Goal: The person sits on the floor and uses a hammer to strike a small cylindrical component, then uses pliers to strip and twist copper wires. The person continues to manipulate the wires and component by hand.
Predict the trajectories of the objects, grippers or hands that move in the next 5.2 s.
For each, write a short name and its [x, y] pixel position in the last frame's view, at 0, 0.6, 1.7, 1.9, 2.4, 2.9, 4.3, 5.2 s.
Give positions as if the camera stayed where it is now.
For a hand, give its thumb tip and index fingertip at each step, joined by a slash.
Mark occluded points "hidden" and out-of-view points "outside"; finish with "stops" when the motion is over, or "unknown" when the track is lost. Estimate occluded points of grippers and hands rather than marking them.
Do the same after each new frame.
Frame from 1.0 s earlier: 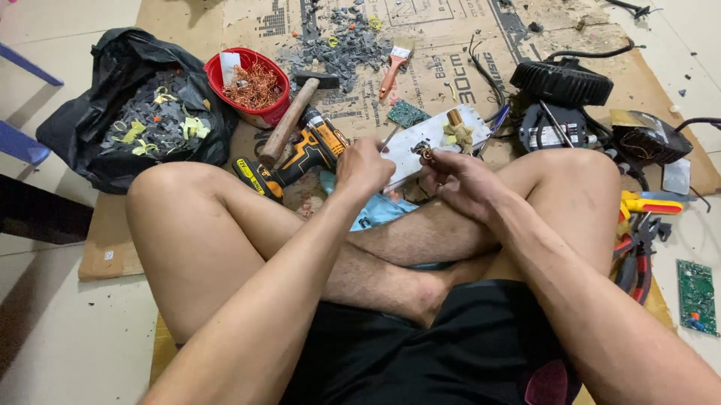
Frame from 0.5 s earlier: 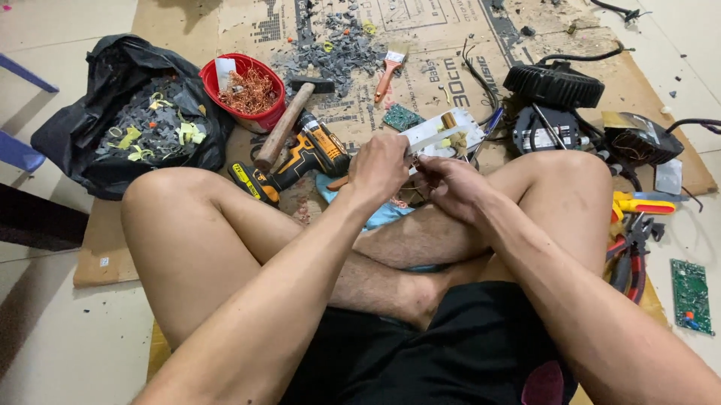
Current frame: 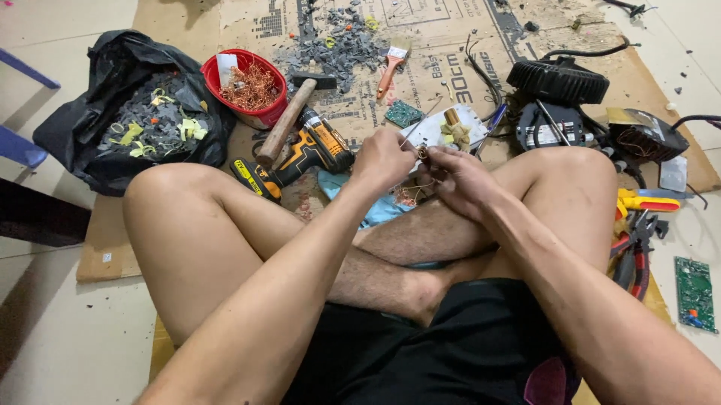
thin metal blade tool with orange-brown handle: [402, 142] hidden [369, 148] [360, 146] [340, 156] [401, 137] [387, 162] [393, 150]
small black component wound with copper wire: [422, 155] [428, 168] [423, 160] [430, 166] [426, 164] [420, 156] [414, 169] [413, 166]
left hand: [406, 157]/[411, 160] [415, 161]/[407, 155] [385, 155]/[386, 165] [376, 145]/[383, 157] [351, 140]/[359, 146] [419, 153]/[419, 158] [409, 164]/[407, 171] [403, 163]/[407, 168]
right hand: [425, 147]/[425, 148] [420, 159]/[420, 158] [412, 165]/[418, 159] [412, 164]/[414, 165] [424, 150]/[427, 152] [420, 151]/[420, 153] [414, 158]/[414, 155] [411, 159]/[408, 157]

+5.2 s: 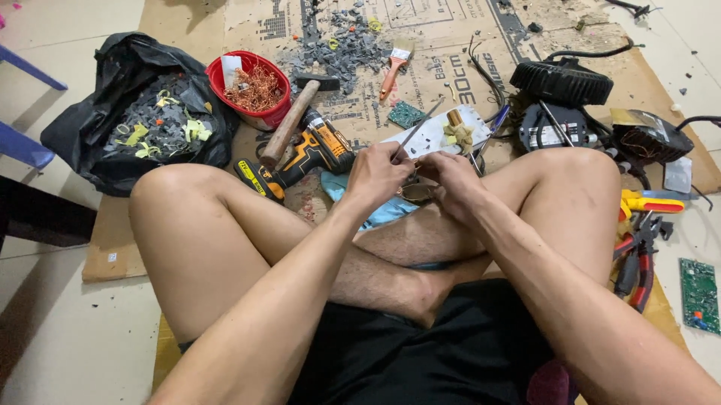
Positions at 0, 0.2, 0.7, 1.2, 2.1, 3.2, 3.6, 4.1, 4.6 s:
thin metal blade tool with orange-brown handle: [397, 151] [398, 154] [391, 157] [399, 152] [392, 152] [408, 149] [404, 157] [413, 150] [407, 150]
small black component wound with copper wire: [417, 166] [426, 170] [427, 159] [419, 163] [421, 164] [422, 165] [426, 161] [424, 153] [440, 154]
left hand: [407, 164]/[410, 169] [414, 166]/[415, 171] [407, 165]/[409, 163] [412, 163]/[416, 162] [407, 160]/[410, 163] [417, 166]/[418, 168] [422, 164]/[420, 163] [435, 167]/[430, 153] [435, 152]/[423, 154]
right hand: [415, 160]/[411, 158] [426, 157]/[425, 158] [433, 144]/[434, 149] [425, 157]/[423, 150] [431, 153]/[431, 151] [427, 153]/[431, 146] [433, 149]/[433, 150] [439, 146]/[437, 146] [453, 146]/[450, 143]

